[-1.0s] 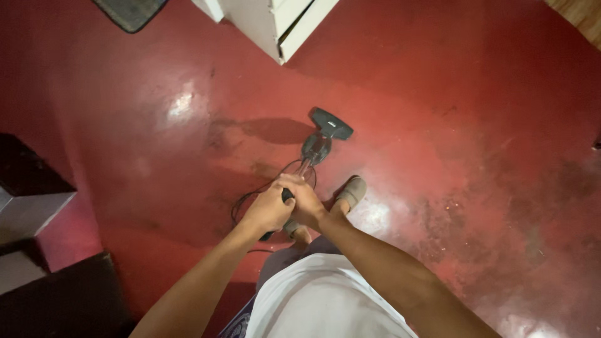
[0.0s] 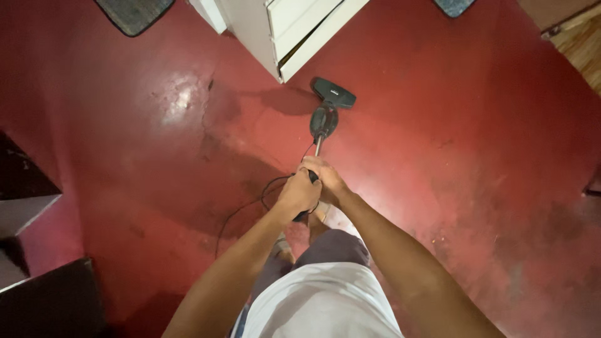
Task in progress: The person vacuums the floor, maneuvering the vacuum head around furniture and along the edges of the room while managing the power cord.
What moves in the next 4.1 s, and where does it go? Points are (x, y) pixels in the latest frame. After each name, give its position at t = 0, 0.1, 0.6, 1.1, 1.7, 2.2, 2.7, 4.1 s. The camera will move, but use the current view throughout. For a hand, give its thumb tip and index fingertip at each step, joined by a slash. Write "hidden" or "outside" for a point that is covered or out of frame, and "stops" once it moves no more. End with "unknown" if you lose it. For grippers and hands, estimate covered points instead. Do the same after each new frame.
black corded stick vacuum cleaner: (323, 123) (329, 109) (338, 87) (284, 162) (265, 167) (281, 122) (272, 146) (269, 83)
left hand: (318, 181)/(305, 173) (324, 168)/(313, 163) (335, 145)/(323, 141) (271, 215)/(262, 207) (256, 224)/(248, 216) (279, 176)/(273, 178) (267, 207)/(257, 203) (241, 133)/(237, 133)
right hand: (305, 163)/(308, 167) (311, 153)/(312, 157) (320, 137)/(319, 142) (259, 223)/(253, 209) (244, 233)/(234, 217) (267, 161)/(266, 166) (258, 215)/(250, 203) (229, 140)/(226, 123)

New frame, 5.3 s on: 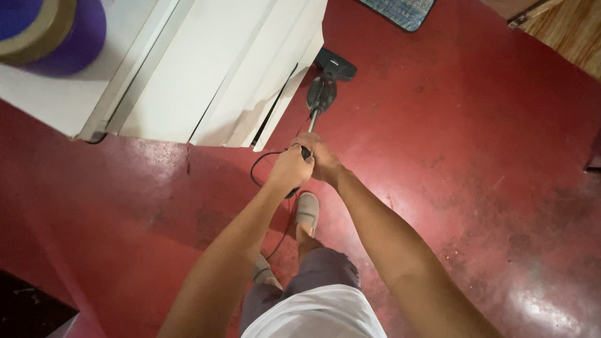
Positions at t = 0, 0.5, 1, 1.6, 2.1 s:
black corded stick vacuum cleaner: (321, 95) (290, 167) (278, 246) (336, 180) (372, 130)
left hand: (312, 159)/(298, 148) (272, 236)/(263, 222) (249, 313)/(245, 303) (314, 242)/(301, 225) (352, 186)/(340, 183)
right hand: (292, 160)/(292, 149) (260, 236)/(257, 223) (241, 306)/(237, 289) (300, 239)/(299, 227) (334, 190)/(334, 178)

